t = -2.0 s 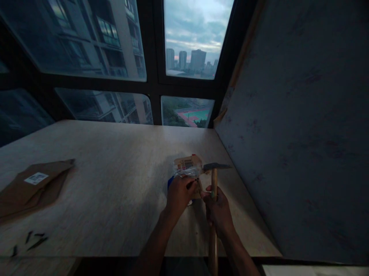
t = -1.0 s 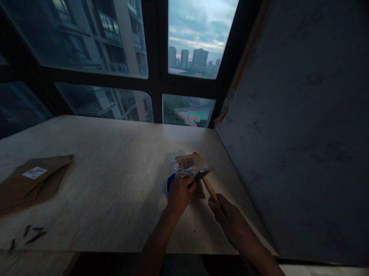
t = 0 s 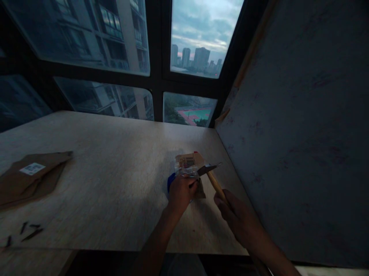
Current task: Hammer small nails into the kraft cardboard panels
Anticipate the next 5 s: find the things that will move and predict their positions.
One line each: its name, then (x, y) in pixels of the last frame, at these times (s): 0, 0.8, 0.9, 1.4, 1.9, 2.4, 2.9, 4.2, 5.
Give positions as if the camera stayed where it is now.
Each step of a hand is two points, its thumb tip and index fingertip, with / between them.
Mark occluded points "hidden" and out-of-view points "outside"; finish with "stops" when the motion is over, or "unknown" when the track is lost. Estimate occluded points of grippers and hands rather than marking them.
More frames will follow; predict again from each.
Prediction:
wooden-handled hammer: (218, 189) (221, 187) (219, 187) (220, 190) (219, 190) (223, 191) (217, 190) (208, 178) (207, 179)
right hand: (216, 199)/(216, 207) (218, 196)/(218, 205) (217, 194)/(217, 202) (217, 197)/(218, 205) (217, 199)/(217, 206) (219, 197)/(219, 206) (215, 197)/(216, 205) (200, 179)/(197, 181) (200, 181)/(198, 183)

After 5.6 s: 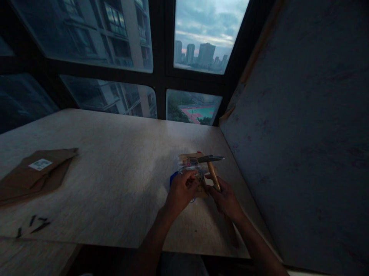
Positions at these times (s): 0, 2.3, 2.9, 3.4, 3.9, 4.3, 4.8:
wooden-handled hammer: (216, 182) hidden (231, 234) (222, 199) (217, 197) stops
small black nail: hidden (82, 203) (193, 175) (196, 177) stops
left hand: (194, 181)/(199, 173) (79, 209)/(80, 198) (194, 179)/(192, 178) (196, 177)/(198, 177) stops

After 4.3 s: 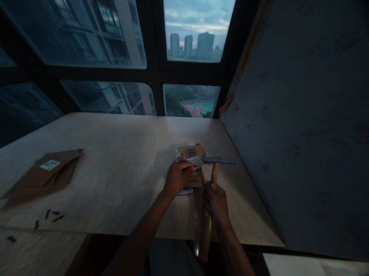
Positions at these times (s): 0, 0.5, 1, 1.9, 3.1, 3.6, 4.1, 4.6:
wooden-handled hammer: (213, 186) (213, 186) (213, 187) (222, 184) (213, 180) (216, 179) (219, 177) (221, 180)
left hand: (194, 167)/(196, 167) (191, 168)/(193, 168) (192, 173)/(195, 171) (191, 173)/(195, 173) (191, 175)/(194, 175) (192, 175)/(195, 175) (192, 175)/(195, 175) (196, 176)/(196, 169)
right hand: (203, 179)/(207, 190) (203, 181)/(206, 191) (204, 182)/(206, 191) (219, 186)/(212, 184) (211, 184)/(214, 193) (213, 184)/(214, 191) (214, 181)/(218, 190) (218, 182)/(220, 192)

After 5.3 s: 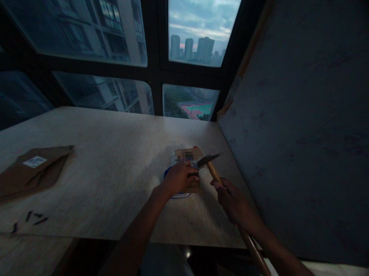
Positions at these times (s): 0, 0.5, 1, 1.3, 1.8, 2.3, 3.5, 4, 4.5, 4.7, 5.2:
wooden-handled hammer: (219, 183) (218, 184) (218, 184) (216, 183) (209, 176) (207, 176) (227, 197) (227, 207) (226, 218) (226, 223) (234, 219)
small black nail: (41, 222) (41, 222) (41, 222) (41, 222) (41, 222) (41, 222) (41, 222) (34, 226) (69, 203) (145, 183) (186, 170)
left hand: (198, 178)/(199, 175) (198, 177)/(200, 175) (195, 179)/(197, 174) (194, 177)/(197, 175) (193, 177)/(195, 177) (194, 176)/(197, 176) (76, 209)/(81, 201) (30, 230)/(45, 222) (64, 208)/(71, 199) (144, 187)/(148, 186) (185, 170)/(186, 170)
right hand: (215, 181)/(213, 189) (213, 183)/(210, 186) (212, 183)/(209, 187) (208, 181)/(205, 179) (198, 176)/(197, 174) (197, 176)/(197, 175) (213, 205)/(213, 195) unknown

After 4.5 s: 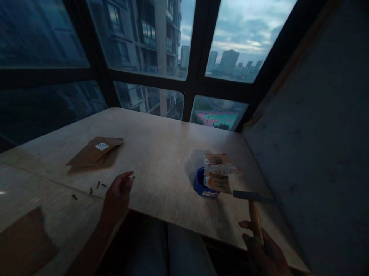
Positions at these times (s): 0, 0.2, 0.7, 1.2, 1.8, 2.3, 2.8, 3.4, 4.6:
wooden-handled hammer: (258, 220) (258, 225) (264, 223) (247, 202) (241, 196) (241, 196) (241, 197) (240, 197) (242, 189)
small black nail: (133, 178) (191, 173) (218, 171) (220, 173) (221, 176) (220, 176) stops
left hand: (132, 181)/(132, 176) (191, 176)/(191, 176) (216, 171)/(217, 171) (217, 172)/(219, 172) (219, 175)/(220, 177) (218, 176)/(221, 176) (218, 177)/(220, 178) (218, 177)/(220, 178) (218, 180)/(219, 182)

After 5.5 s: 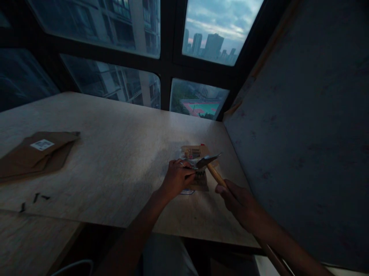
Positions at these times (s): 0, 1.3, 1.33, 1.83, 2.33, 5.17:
wooden-handled hammer: (222, 182) (220, 183) (220, 183) (220, 186) (214, 184) hidden
left hand: (194, 175)/(197, 176) (194, 175)/(196, 176) (194, 175)/(196, 175) (195, 175)/(195, 174) (190, 176)/(194, 169) (7, 217)/(19, 215)
right hand: (215, 188)/(219, 199) (216, 187)/(220, 198) (216, 187)/(220, 198) (212, 183)/(210, 182) (207, 179)/(206, 186) unknown

